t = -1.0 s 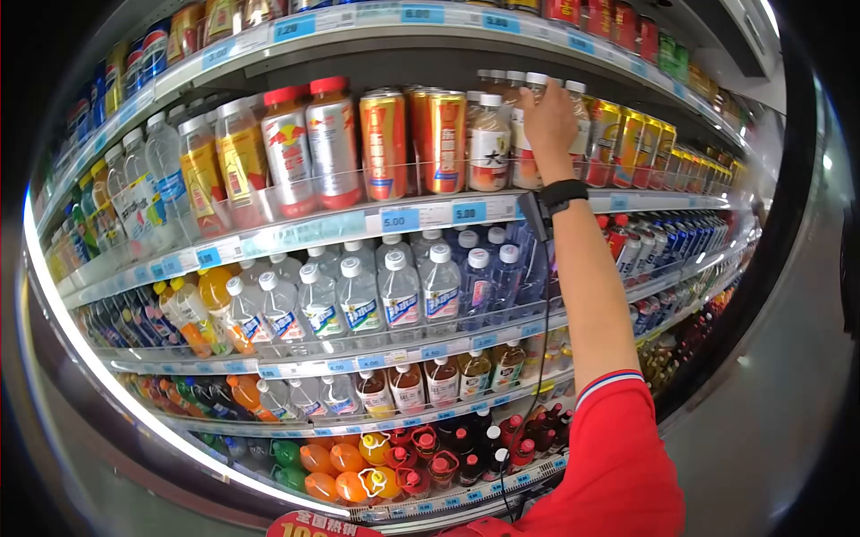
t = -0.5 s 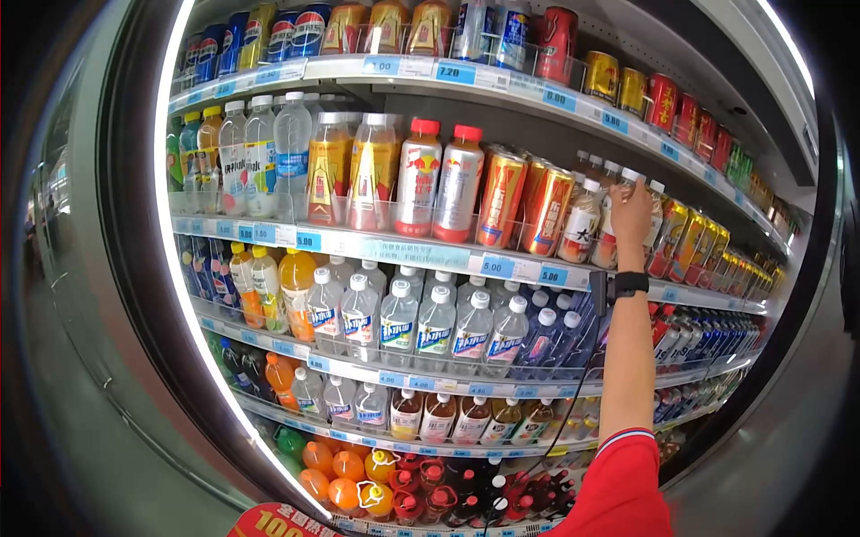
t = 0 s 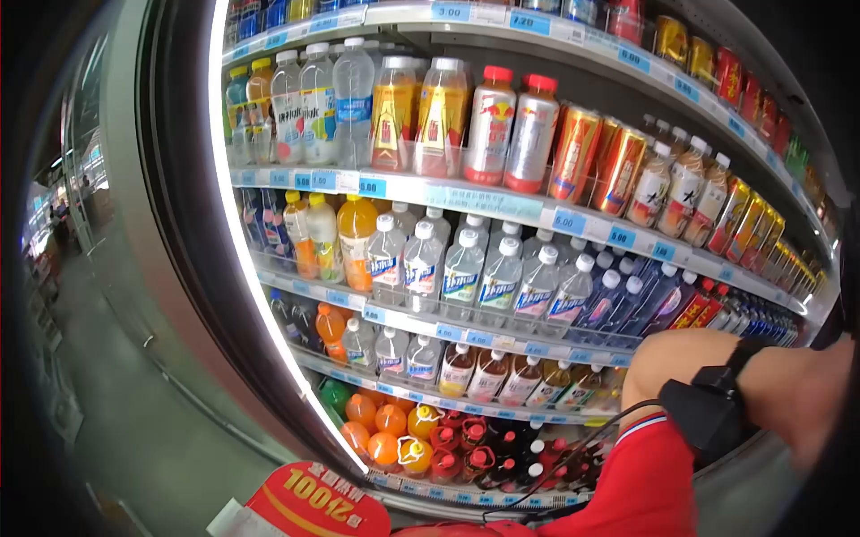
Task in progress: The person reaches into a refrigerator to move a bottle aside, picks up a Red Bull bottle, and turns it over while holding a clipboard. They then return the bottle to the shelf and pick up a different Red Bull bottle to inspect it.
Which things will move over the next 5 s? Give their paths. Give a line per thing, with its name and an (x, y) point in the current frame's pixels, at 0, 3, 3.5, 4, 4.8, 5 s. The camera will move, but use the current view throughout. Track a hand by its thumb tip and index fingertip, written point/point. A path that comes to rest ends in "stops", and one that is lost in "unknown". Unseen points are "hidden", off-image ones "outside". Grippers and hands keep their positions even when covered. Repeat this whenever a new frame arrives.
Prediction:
silver Red Bull bottle with red cap: (532, 136) hidden (495, 420) (444, 462) (430, 487) (426, 496)
red clipboard with paper pad and pen: (306, 506) hidden (307, 522) stops

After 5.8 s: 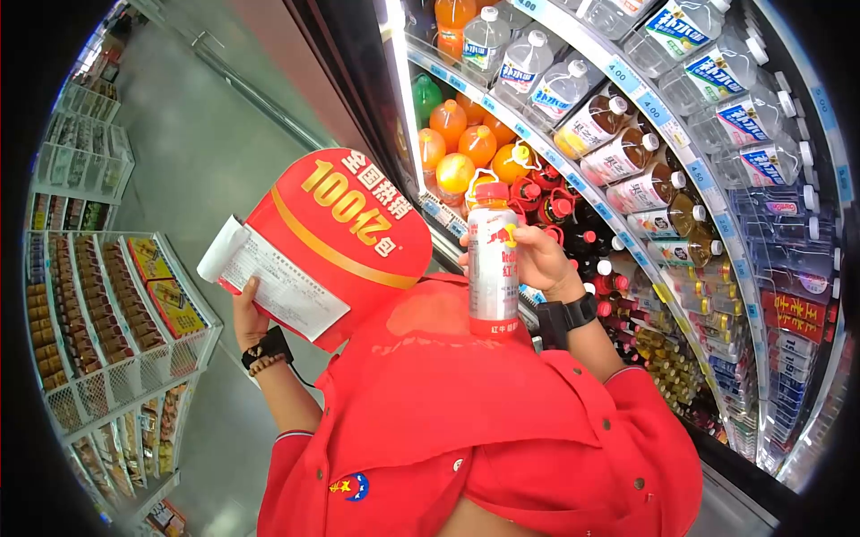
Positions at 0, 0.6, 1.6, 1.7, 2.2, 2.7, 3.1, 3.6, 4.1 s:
silver Red Bull bottle with red cap: (493, 262) (487, 259) (509, 252) (510, 251) (505, 251) (505, 257) (507, 257) (519, 233) (503, 255)
right hand: (516, 229)/(474, 217) (498, 227)/(473, 215) (543, 211)/(489, 212) (544, 211)/(491, 212) (541, 211)/(487, 213) (523, 238)/(495, 202) (496, 247)/(498, 203) (490, 271)/(515, 201) (522, 226)/(498, 196)

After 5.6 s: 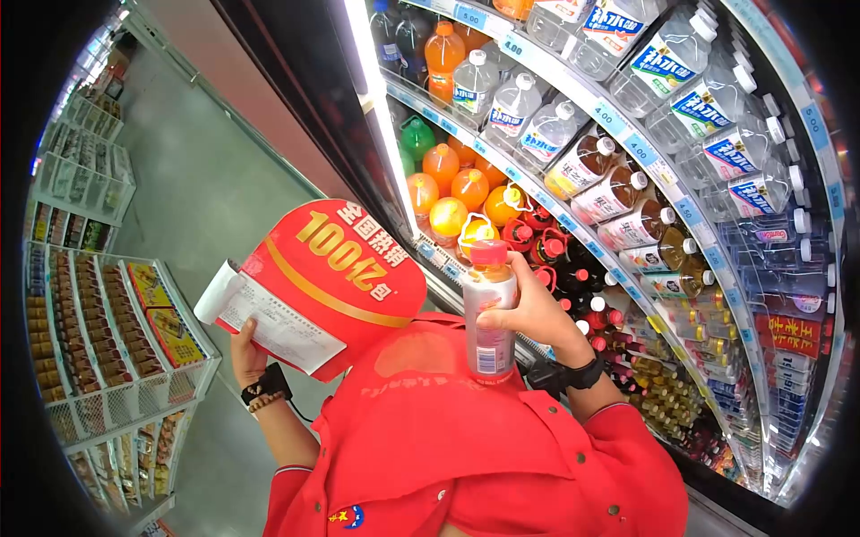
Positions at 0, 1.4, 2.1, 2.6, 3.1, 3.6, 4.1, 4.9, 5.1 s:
silver Red Bull bottle with red cap: (489, 314) (490, 309) (481, 317) (478, 307) (466, 299) (460, 298) (463, 304) (468, 313) (469, 315)
right hand: (477, 321)/(490, 260) (512, 256)/(478, 269) (502, 284)/(468, 276) (482, 271)/(463, 277) (477, 277)/(453, 261) (472, 264)/(445, 263) (471, 278)/(449, 260) (459, 311)/(456, 258) (456, 317)/(460, 258)

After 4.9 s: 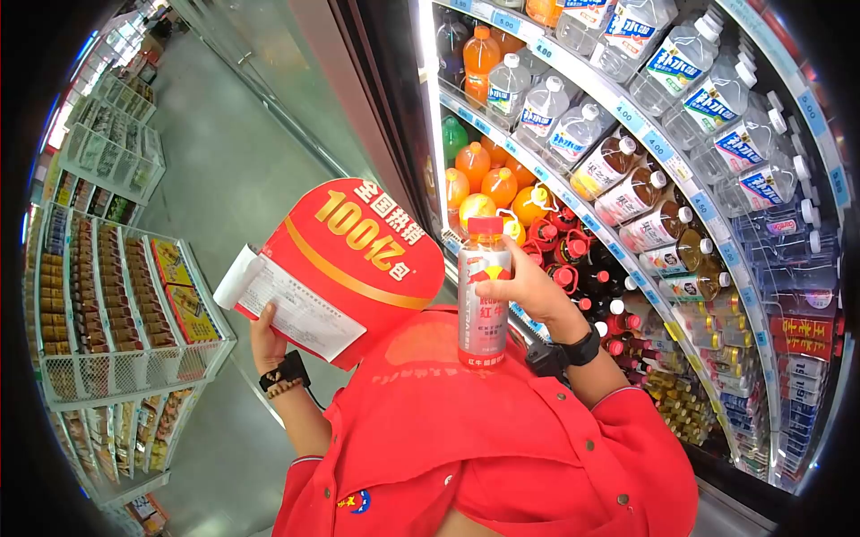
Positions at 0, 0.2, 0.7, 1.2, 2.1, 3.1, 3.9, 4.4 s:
silver Red Bull bottle with red cap: (484, 293) (485, 295) (485, 289) (479, 287) (473, 295) (470, 288) (470, 290) (457, 290)
right hand: (475, 288)/(475, 239) (472, 295)/(480, 240) (500, 236)/(471, 245) (492, 249)/(467, 245) (474, 251)/(464, 259) (491, 232)/(468, 237) (469, 305)/(469, 234) (439, 299)/(465, 230)

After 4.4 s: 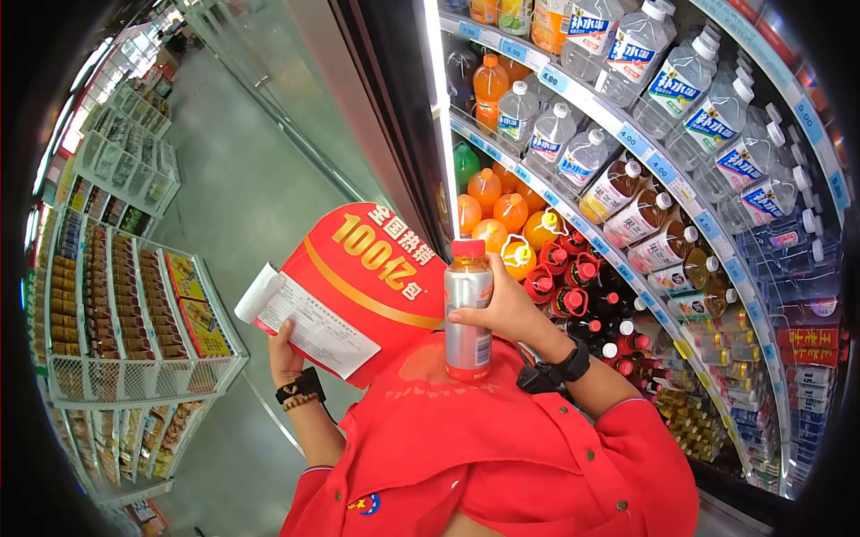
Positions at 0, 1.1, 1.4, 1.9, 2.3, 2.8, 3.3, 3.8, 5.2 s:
silver Red Bull bottle with red cap: (468, 310) (408, 315) (392, 321) (360, 360) (345, 367) (336, 380) (330, 383) (334, 383) (335, 389)
red clipboard with paper pad and pen: (348, 294) (344, 306) (352, 305) (327, 305) (322, 303) (311, 297) (317, 299) (318, 301) (310, 296)
left hand: (288, 320)/(284, 303) (295, 326)/(295, 313) (300, 334)/(300, 324) (292, 334)/(289, 328) (291, 326)/(290, 322) (290, 331)/(288, 328) (294, 324)/(293, 321) (294, 322)/(294, 321) (289, 329)/(286, 328)
right hand: (451, 318)/(476, 254) (379, 315)/(386, 266) (353, 299)/(355, 288) (344, 366)/(324, 341) (337, 384)/(311, 354) (324, 376)/(301, 358) (339, 358)/(325, 388) (321, 363)/(306, 377) (313, 358)/(309, 356)

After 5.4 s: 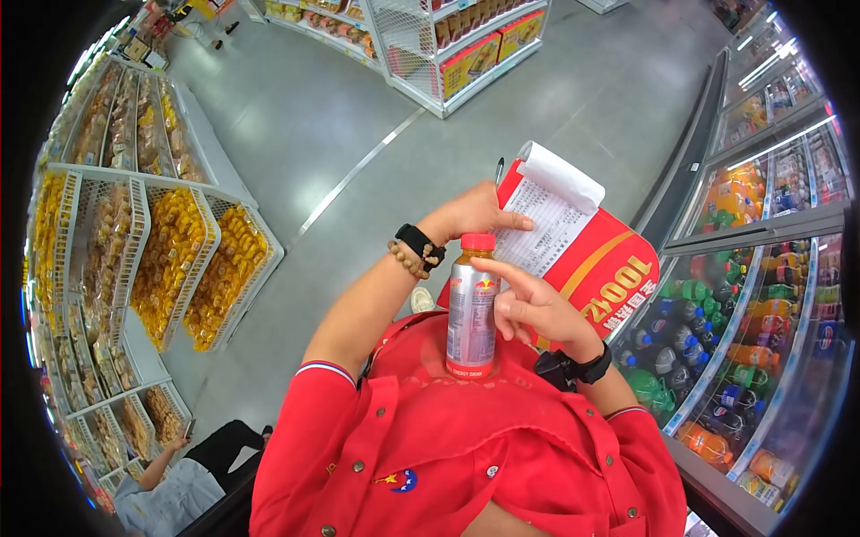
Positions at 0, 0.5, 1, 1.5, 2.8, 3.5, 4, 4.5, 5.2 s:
red clipboard with paper pad and pen: (568, 248) (572, 244) (572, 241) (574, 240) (583, 231) stops
left hand: (530, 228)/(525, 211) (533, 229)/(531, 212) (533, 227)/(532, 211) (535, 225)/(532, 207) (552, 229)/(519, 220) stops
right hand: (502, 300)/(478, 268) (497, 321)/(474, 292) (503, 285)/(490, 258) (487, 308)/(471, 254) (502, 318)/(487, 261) (500, 301)/(489, 259) (507, 295)/(489, 257) (510, 293)/(494, 259) (510, 291)/(489, 252)

